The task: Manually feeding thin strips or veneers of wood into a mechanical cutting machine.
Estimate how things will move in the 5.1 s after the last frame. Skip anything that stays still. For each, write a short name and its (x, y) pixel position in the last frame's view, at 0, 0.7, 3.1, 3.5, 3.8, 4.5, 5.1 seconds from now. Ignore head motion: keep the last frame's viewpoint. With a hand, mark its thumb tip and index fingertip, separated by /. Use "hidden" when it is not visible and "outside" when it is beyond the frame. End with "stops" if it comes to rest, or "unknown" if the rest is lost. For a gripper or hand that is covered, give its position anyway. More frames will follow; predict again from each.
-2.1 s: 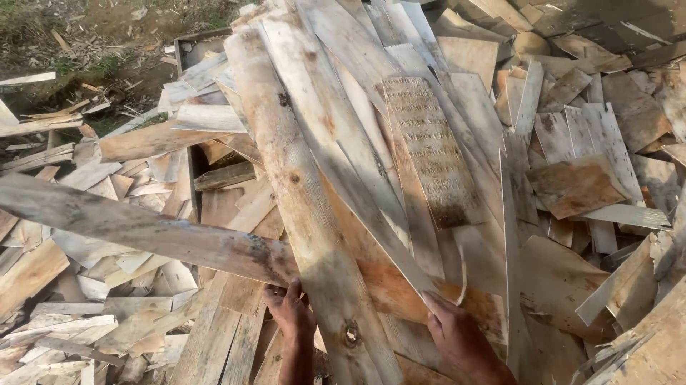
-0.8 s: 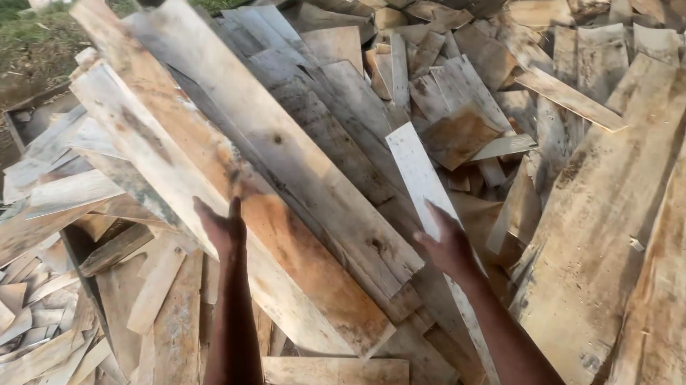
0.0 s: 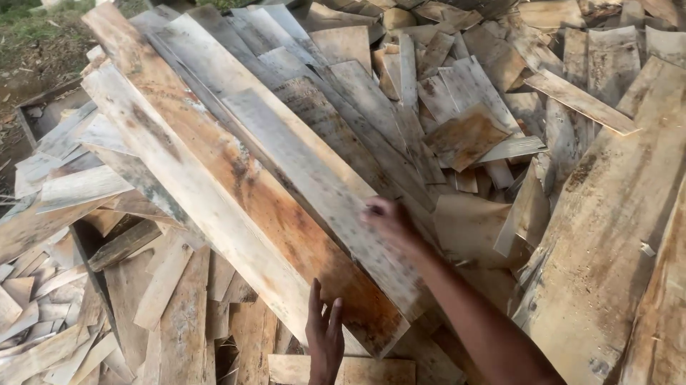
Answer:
white speckled veneer strip: (322, 192) (338, 213) stops
long wide veneer sheet: (611, 230) (611, 230) (611, 230) (654, 294) (641, 281) (669, 330) outside
tan veneer piece with slanted end: (474, 230) (474, 230) (563, 262) (668, 270) (668, 270) (668, 270) (608, 234)
left hand: (338, 300)/(316, 280) outside (487, 253)/(484, 254) (541, 383)/(532, 347) (541, 380)/(537, 376) (536, 379)/(528, 362) (477, 235)/(462, 235)
right hand: (363, 217)/(365, 205) outside/(535, 376) outside outside outside outside (502, 278)/(498, 284)

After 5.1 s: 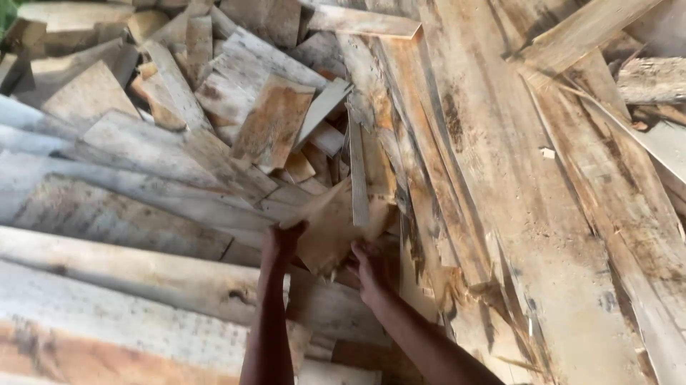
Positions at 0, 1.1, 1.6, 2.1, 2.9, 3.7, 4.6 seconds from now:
tan veneer piece with slanted end: (330, 225) (261, 374) hidden hidden hidden hidden outside
left hand: (305, 228)/(298, 235) outside/(207, 379) unknown
right hand: (353, 247)/(361, 245) (292, 334)/(299, 322) outside outside outside outside outside

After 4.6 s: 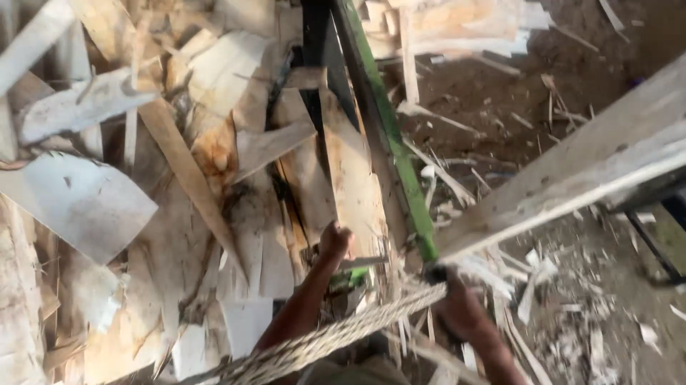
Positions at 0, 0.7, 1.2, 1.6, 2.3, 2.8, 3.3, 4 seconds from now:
tan veneer piece with slanted end: (354, 187) (355, 159) (353, 164) (338, 184) (355, 214) (332, 198) (303, 233) (310, 193)
green cutter blade lever: (386, 139) (403, 129) (386, 140) (386, 127) (399, 132) (399, 132) (390, 131) (411, 126)
left hand: (349, 237)/(339, 226) (357, 213)/(348, 207) (356, 217)/(351, 209) (332, 234)/(320, 223) (349, 282)/(350, 264) (329, 250)/(328, 249) (263, 272)/(261, 255) (252, 205)/(246, 193)
right hand: (434, 297)/(429, 279) (445, 278)/(447, 254) (439, 310)/(436, 277) (438, 298)/(434, 271) (389, 268)/(387, 264) (438, 331)/(438, 324) (460, 292)/(441, 273) (470, 298)/(467, 260)

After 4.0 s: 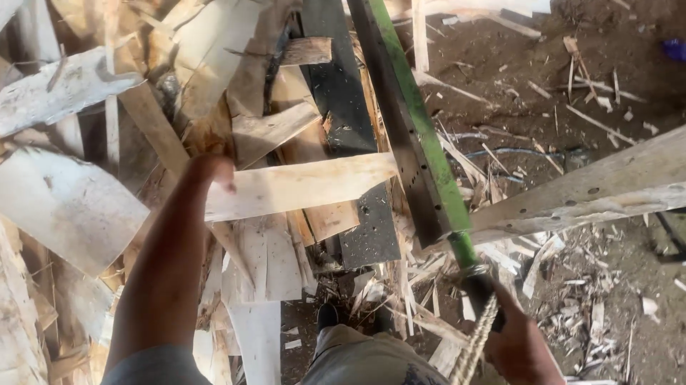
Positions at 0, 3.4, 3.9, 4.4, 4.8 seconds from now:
narrow tapered veneer strip: (161, 134) (223, 171) (275, 168) (316, 247) (250, 230)
green cutter blade lever: (416, 123) (376, 123) (378, 129) (380, 133) (382, 137)
left hand: (236, 200)/(230, 185) (271, 306)/(287, 302) (296, 230)/(285, 219) (217, 363)/(221, 351) (184, 250)/(190, 244)

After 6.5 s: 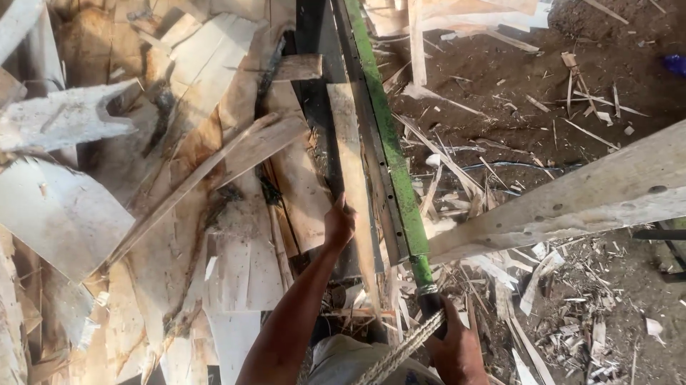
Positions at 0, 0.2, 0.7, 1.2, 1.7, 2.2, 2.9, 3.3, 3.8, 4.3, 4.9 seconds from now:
narrow tapered veneer strip: (354, 187) (360, 185) (363, 176) (351, 178) (340, 192) (286, 169) (291, 208) (274, 198) (293, 223) (234, 354) (262, 241)
green cutter blade lever: (386, 134) (382, 136) (383, 143) (393, 136) (388, 136) (391, 127) (384, 128) (376, 139) (373, 146) (315, 164) (315, 164)
left hand: (351, 210)/(342, 192) (357, 207)/(347, 188) (362, 208)/(354, 187) (345, 198)/(349, 197) (335, 219)/(333, 220) (301, 172)/(295, 172) (338, 198)/(336, 198) (321, 210)/(318, 208) (305, 257)/(283, 232) (203, 359)/(221, 345) (278, 298)/(281, 291)
right hand: (434, 333)/(441, 293) (433, 334)/(437, 295) (424, 324)/(431, 301) (426, 321)/(430, 303) (426, 329)/(436, 304) (429, 318)/(444, 294) (435, 309)/(439, 286) (424, 328)/(430, 299) (417, 328)/(422, 312) (348, 327)/(368, 281) (316, 314)/(315, 309)

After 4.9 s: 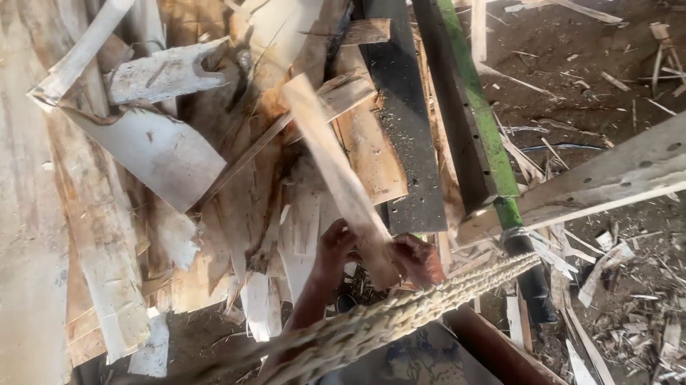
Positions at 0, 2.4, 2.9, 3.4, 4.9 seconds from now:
curved white veneer piece with bark edge: (161, 153) (161, 153) (161, 157) (357, 195) (398, 159)
green cutter blade lever: (474, 102) (474, 102) (474, 102) (474, 102) (432, 120)
left hand: (356, 232)/(358, 227) (214, 189)/(227, 187) (202, 187)/(208, 189) (339, 277)/(342, 271) (396, 206)/(394, 210)

